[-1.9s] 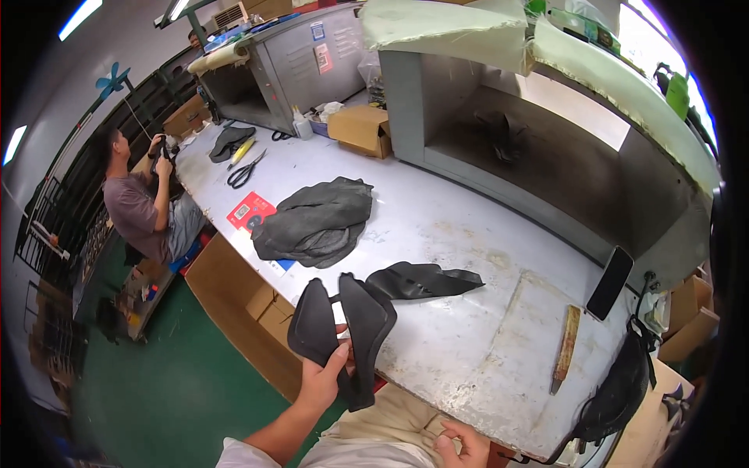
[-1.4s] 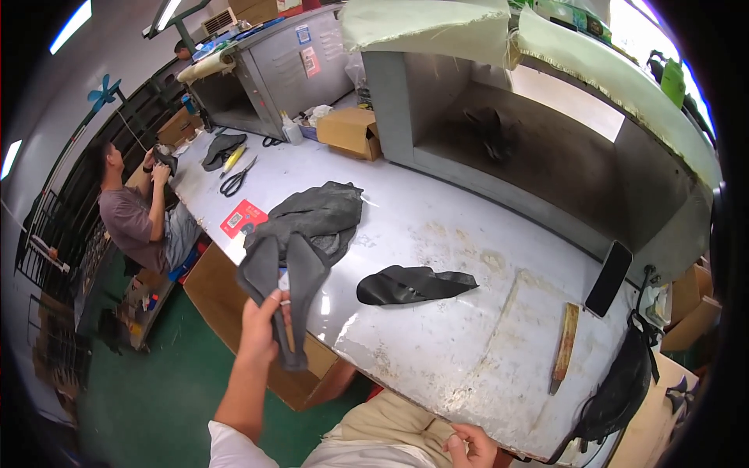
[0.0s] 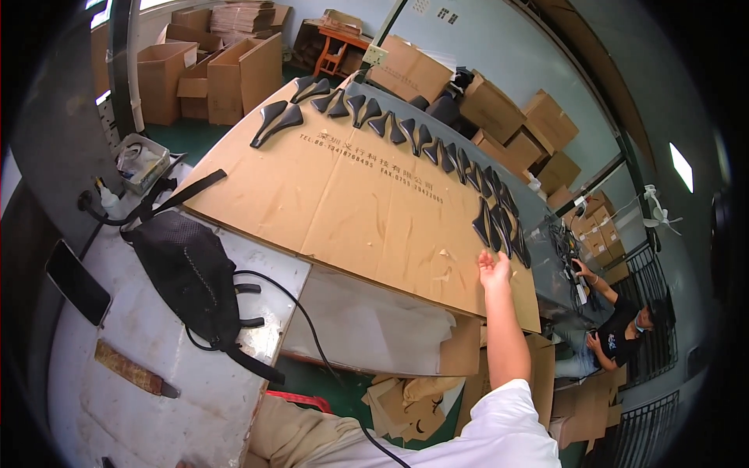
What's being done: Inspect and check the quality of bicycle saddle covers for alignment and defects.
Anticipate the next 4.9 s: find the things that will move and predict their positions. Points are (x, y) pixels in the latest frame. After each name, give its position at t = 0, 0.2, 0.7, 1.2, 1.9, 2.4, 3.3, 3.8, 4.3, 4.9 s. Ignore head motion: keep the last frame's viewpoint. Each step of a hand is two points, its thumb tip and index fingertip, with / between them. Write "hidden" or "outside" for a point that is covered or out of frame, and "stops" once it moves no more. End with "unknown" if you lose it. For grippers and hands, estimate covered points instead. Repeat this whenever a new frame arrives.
black split saddle base: (485, 223) (485, 223) (482, 222) (436, 247) (211, 459) outside outside outside outside outside
left hand: outside outside/(187, 467) outside/(185, 463) outside outside/(159, 443) outside outside outside outside outside
right hand: (497, 250)/(489, 251) (507, 243)/(498, 248) (507, 233)/(498, 246) (453, 298)/(443, 291) (354, 384)/(338, 366) outside outside (317, 388)/(314, 375) (288, 456)/(287, 458) outside

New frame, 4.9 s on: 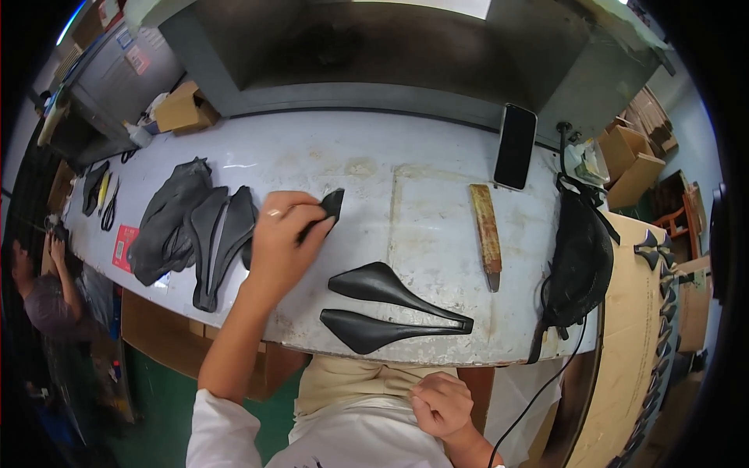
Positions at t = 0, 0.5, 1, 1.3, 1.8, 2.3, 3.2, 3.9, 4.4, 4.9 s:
black leather saddle cover: (318, 215) (295, 426) (382, 435) (394, 440) (430, 426) (397, 400) (435, 387) (395, 359) (389, 318) (383, 319)
left hand: (316, 229)/(310, 218) (262, 454)/(263, 434) (369, 443)/(366, 432) (376, 444)/(374, 435) (391, 450)/(381, 434) (295, 384)/(346, 357) (352, 432)/(351, 377) (341, 406)/(347, 340) (333, 356)/(343, 282) (321, 357)/(330, 283)
right hand: (417, 394)/(416, 391) (405, 400)/(407, 389) (388, 454)/(398, 442) (411, 451)/(430, 443) (452, 437)/(454, 433) (514, 393)/(484, 395) (541, 374)/(524, 368) (492, 362)/(495, 366) (470, 332)/(479, 341) (467, 337)/(477, 344)

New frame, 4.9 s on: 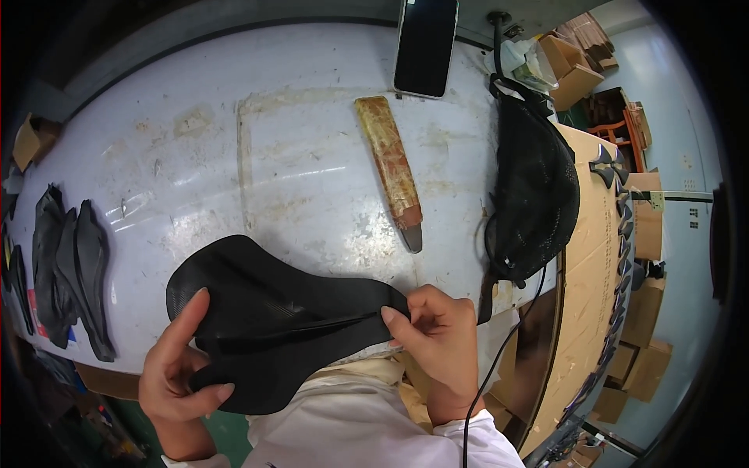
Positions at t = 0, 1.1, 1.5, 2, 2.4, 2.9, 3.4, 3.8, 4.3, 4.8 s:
black split saddle base: (275, 335) (264, 317) (181, 387) (165, 381) (150, 370) (146, 317) (145, 315) (157, 339) (203, 426) outside
black leather saddle cover: (275, 318) (270, 302) (197, 351) (175, 349) (165, 333) (162, 307) (165, 303) (172, 315) (230, 415) outside
left hand: (218, 393)/(193, 299) (256, 364)/(171, 314) (114, 379)/(119, 349) (106, 396)/(102, 357) (98, 368)/(99, 339) (93, 367)/(103, 348) (97, 363)/(104, 343) (102, 357)/(106, 331) (160, 442)/(148, 403) outside
right hand: (391, 314)/(406, 321) (386, 303)/(395, 291) (463, 353)/(485, 313) (378, 395)/(403, 338) (514, 365)/(523, 363) (457, 336)/(494, 313) (531, 348)/(566, 339) (583, 355)/(589, 341) (373, 397)/(373, 390) (385, 438)/(284, 413)

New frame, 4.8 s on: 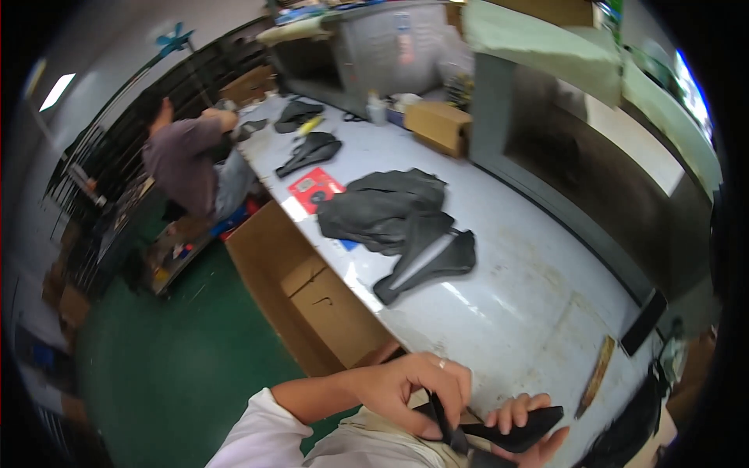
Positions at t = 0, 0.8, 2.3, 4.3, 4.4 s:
black split saddle base: (486, 433) (481, 374) outside (558, 449) (557, 445)
black leather saddle cover: (470, 450) (438, 351) outside outside outside
left hand: (432, 438)/(449, 428) (429, 454)/(440, 445) (487, 431)/(490, 433) (476, 452)/(504, 441) (475, 453)/(506, 441)
right hand: (572, 434)/(545, 406) (528, 394)/(549, 380) (507, 445)/(513, 431) (485, 458)/(492, 445) (486, 455)/(495, 443)

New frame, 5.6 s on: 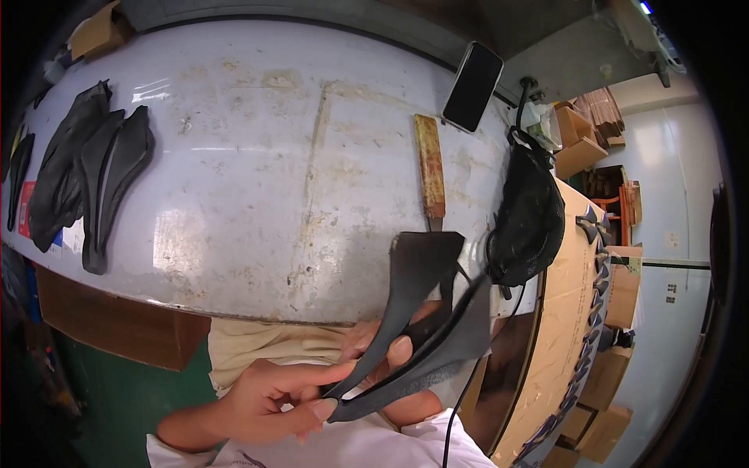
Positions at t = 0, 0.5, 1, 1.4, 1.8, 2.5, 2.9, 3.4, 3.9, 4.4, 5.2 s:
black split saddle base: (421, 322) (360, 348) (359, 343) (366, 343) (354, 350) (339, 387) (326, 375) (332, 392) (327, 399) (335, 343) (337, 343)
black leather saddle cover: (442, 351) (407, 378) (408, 363) (419, 361) (408, 378) (366, 428) (340, 420) (329, 425) (331, 431) (384, 356) (346, 311)
left hand: (324, 409)/(348, 363) (319, 340)/(297, 260) (322, 334)/(300, 263) (326, 346)/(302, 272) (316, 349)/(293, 268) (304, 383)/(323, 309) (295, 381)/(311, 310) (334, 395)/(336, 350) (327, 401)/(332, 362) (312, 370)/(275, 281) (318, 392)/(299, 345)
right hand: (373, 353)/(368, 345) (323, 412)/(309, 372) (339, 374)/(360, 317) (335, 373)/(357, 353) (365, 376)/(355, 352) (374, 359)/(386, 352) (342, 392)/(355, 383) (346, 404)/(365, 386) (337, 407)/(362, 383) (398, 350)/(405, 301) (337, 385)/(344, 381)

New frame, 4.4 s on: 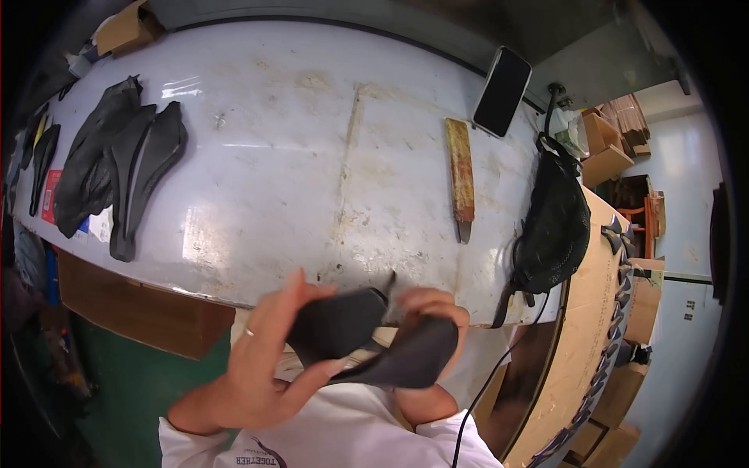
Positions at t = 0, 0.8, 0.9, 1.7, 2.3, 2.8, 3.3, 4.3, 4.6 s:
black split saddle base: (363, 339) (363, 340) (285, 320) (340, 372) (336, 393) (328, 403) (333, 407) (368, 384) (361, 379)
black leather saddle cover: (410, 355) (374, 309) (445, 308) (376, 364) (388, 379) (388, 392) (388, 399) (405, 384) (434, 388)
left hand: (337, 365)/(309, 274) (340, 387)/(327, 339) (250, 347)/(216, 300) (333, 387)/(350, 292) (348, 397)/(385, 343) (336, 398)/(372, 364) (353, 398)/(385, 364) (346, 388)/(373, 346) (333, 397)/(364, 355)
right hand: (423, 350)/(433, 302) (359, 382)/(366, 379) (383, 353)/(384, 350) (355, 363)/(346, 347) (395, 370)/(385, 357) (407, 377)/(386, 375) (379, 374)/(382, 363) (364, 394)/(364, 359) (395, 416)/(359, 383)

